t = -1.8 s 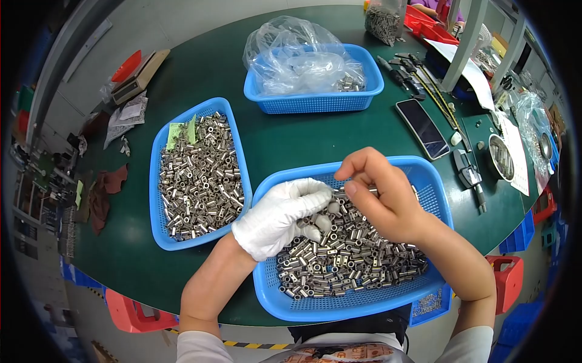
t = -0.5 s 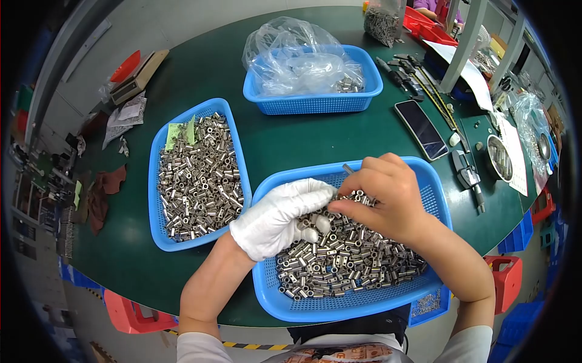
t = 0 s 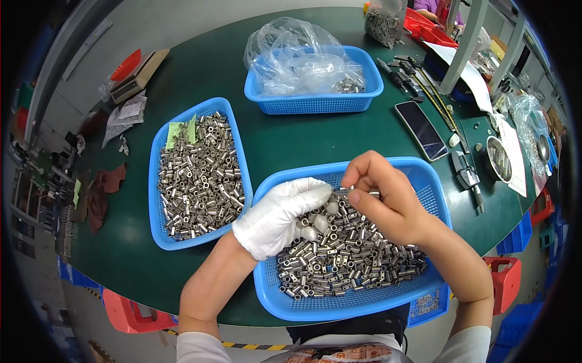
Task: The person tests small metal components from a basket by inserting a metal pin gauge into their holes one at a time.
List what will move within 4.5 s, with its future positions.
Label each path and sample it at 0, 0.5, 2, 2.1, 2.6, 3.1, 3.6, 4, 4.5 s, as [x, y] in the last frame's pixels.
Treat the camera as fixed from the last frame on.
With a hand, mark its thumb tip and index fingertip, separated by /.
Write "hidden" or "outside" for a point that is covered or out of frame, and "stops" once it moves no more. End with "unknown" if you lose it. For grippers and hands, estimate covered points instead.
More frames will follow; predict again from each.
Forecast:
metal pin gauge: [355, 191] [359, 188] [352, 198] [346, 204] [375, 182] [368, 184] [359, 186] [348, 201] [349, 197]
left hand: [324, 187]/[332, 195] [321, 186]/[326, 191] [327, 189]/[331, 199] [329, 191]/[333, 201] [205, 136]/[206, 140] [326, 204]/[319, 197] [328, 188]/[331, 196] [333, 196]/[334, 200] [301, 179]/[313, 180]
right hand: [355, 195]/[350, 179] [358, 190]/[351, 183] [352, 202]/[346, 184] [345, 208]/[339, 189] [373, 188]/[365, 186] [349, 224]/[354, 215] [357, 193]/[350, 177] [348, 205]/[339, 191] [343, 230]/[343, 227]

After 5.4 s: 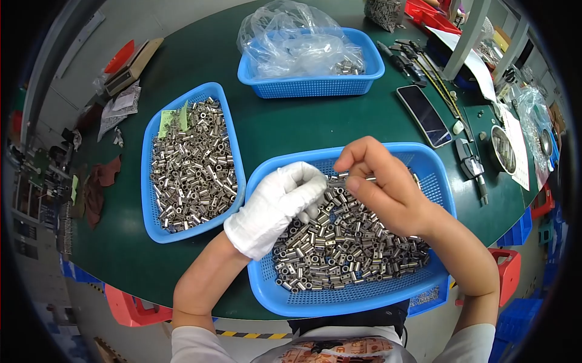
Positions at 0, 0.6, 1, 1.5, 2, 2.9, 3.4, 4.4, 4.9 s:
metal pin gauge: [351, 178] [351, 181] [351, 183] [351, 185] [358, 195] [346, 170] [339, 157] [351, 189] [346, 176]
left hand: [323, 182]/[324, 186] [293, 164]/[308, 166] [319, 181]/[325, 188] [316, 174]/[324, 187] [311, 173]/[316, 183] [299, 169]/[309, 170] [331, 186]/[328, 193] [325, 192]/[326, 195] [286, 167]/[311, 173]
right hand: [352, 184]/[346, 166] [352, 230]/[352, 220] [342, 208]/[347, 197] [349, 194]/[344, 178] [353, 200]/[346, 199] [333, 228]/[332, 215] [342, 195]/[342, 183] [350, 202]/[339, 182] [339, 220]/[341, 215]

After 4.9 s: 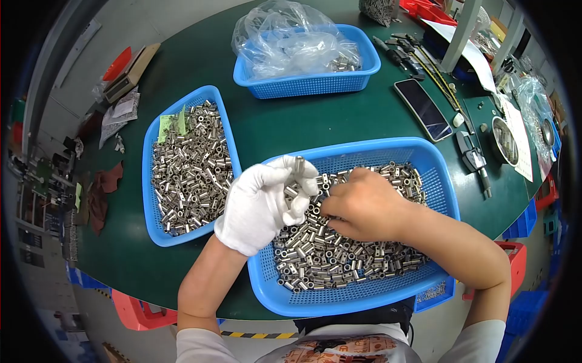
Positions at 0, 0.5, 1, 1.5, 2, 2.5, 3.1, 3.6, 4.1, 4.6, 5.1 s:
metal pin gauge: [342, 174] [337, 161] [350, 181] [393, 149] [392, 152] hidden hidden [346, 160] [361, 174] [357, 178] [357, 180]
small metal sleeve: [299, 165] [243, 118] [243, 118] [243, 118] hidden hidden hidden hidden hidden hidden hidden
left hand: [281, 168]/[306, 172] [333, 188]/[329, 196] [319, 182]/[323, 184] [245, 157]/[247, 157] [245, 122]/[247, 118] [188, 147]/[180, 144] [327, 185]/[326, 185] [323, 179]/[328, 172] [313, 178]/[323, 174] [325, 191]/[327, 184] [314, 181]/[319, 176]
right hand: [339, 219]/[341, 214] [341, 199]/[341, 188] [359, 188]/[349, 169] [402, 159]/[399, 142] [386, 159]/[384, 149] [369, 187]/[367, 184] [350, 197]/[350, 187] [330, 200]/[345, 185] [353, 177]/[356, 159] [353, 183]/[348, 166] [349, 179]/[354, 158]

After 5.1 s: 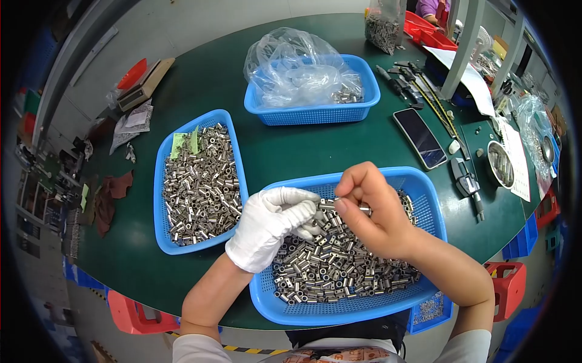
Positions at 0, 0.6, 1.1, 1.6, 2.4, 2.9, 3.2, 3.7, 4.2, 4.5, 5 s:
metal pin gauge: [346, 206] [343, 210] [335, 216] [332, 215] [325, 208] [321, 204] [331, 201] [328, 195] [325, 190] [338, 200] [356, 204]
left hand: [309, 205]/[315, 201] [314, 209]/[317, 202] [317, 212]/[321, 209] [299, 192]/[306, 190] [315, 208]/[315, 205] [293, 204]/[311, 202] [302, 196]/[307, 202] [303, 200]/[310, 202] [319, 205]/[320, 211] [308, 196]/[311, 199] [293, 189]/[298, 191]
right hand: [339, 205]/[344, 187] [339, 209]/[340, 193] [322, 220]/[325, 193] [338, 220]/[347, 210] [325, 225]/[339, 214] [336, 204]/[334, 193] [339, 205]/[334, 197] [351, 244]/[350, 236] [340, 213]/[338, 204] [347, 204]/[347, 191] [348, 214]/[346, 208]

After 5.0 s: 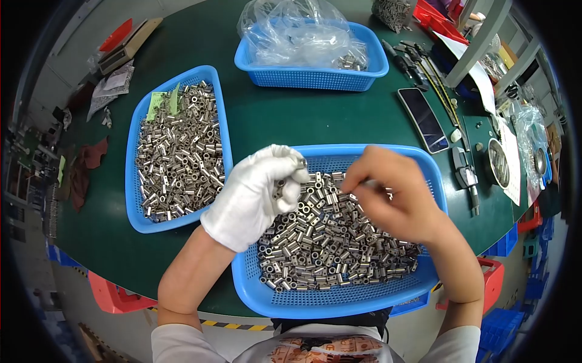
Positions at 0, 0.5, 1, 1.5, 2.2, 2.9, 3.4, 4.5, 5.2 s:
metal pin gauge: [368, 184] [358, 182] [346, 180] [349, 187] [354, 188] [360, 189] [346, 193] [344, 166] [354, 189]
handful of metal sleeves: [279, 188] hidden hidden hidden [288, 190] [292, 200] hidden hidden [300, 190]
left hand: [292, 159]/[298, 162] [324, 186]/[321, 191] [310, 168]/[315, 176] [317, 176]/[317, 178] [291, 162]/[300, 167] [307, 162]/[315, 177] [313, 167]/[312, 186] [323, 185]/[324, 198] [330, 190]/[323, 199]
right hand: [357, 195]/[356, 188] [343, 212]/[347, 204] [355, 187]/[354, 173] [340, 193]/[344, 176] [328, 240]/[335, 232] [353, 195]/[342, 178] [343, 203]/[341, 184] [335, 203]/[351, 194] [366, 196]/[360, 196]

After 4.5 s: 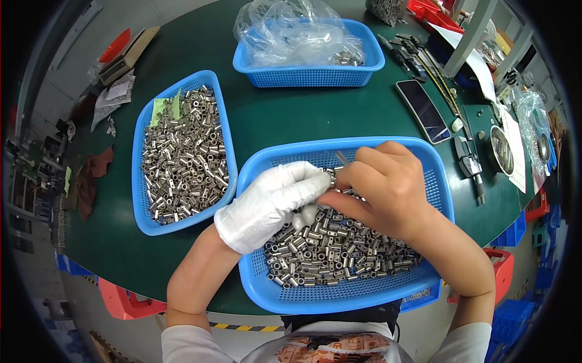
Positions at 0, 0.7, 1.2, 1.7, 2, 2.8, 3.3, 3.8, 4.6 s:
metal pin gauge: [343, 159] [354, 180] [355, 185] [357, 175] [354, 188] [343, 188] [342, 172] [340, 156] [343, 178]
handful of metal sleeves: hidden [301, 185] [303, 188] hidden hidden hidden [284, 177] hidden hidden
left hand: [323, 177]/[326, 192] [330, 183]/[325, 192] [333, 190]/[326, 199] [326, 171]/[324, 193] [318, 172]/[320, 197] [330, 181]/[327, 187] [276, 145]/[302, 152] [329, 180]/[325, 191] [307, 161]/[312, 170]
right hand: [337, 196]/[351, 186] [366, 187]/[360, 187] [366, 186]/[363, 188] [364, 181]/[361, 181] [365, 198]/[360, 193] [344, 194]/[337, 179] [330, 229]/[333, 224] [339, 194]/[345, 180] [344, 186]/[341, 173]

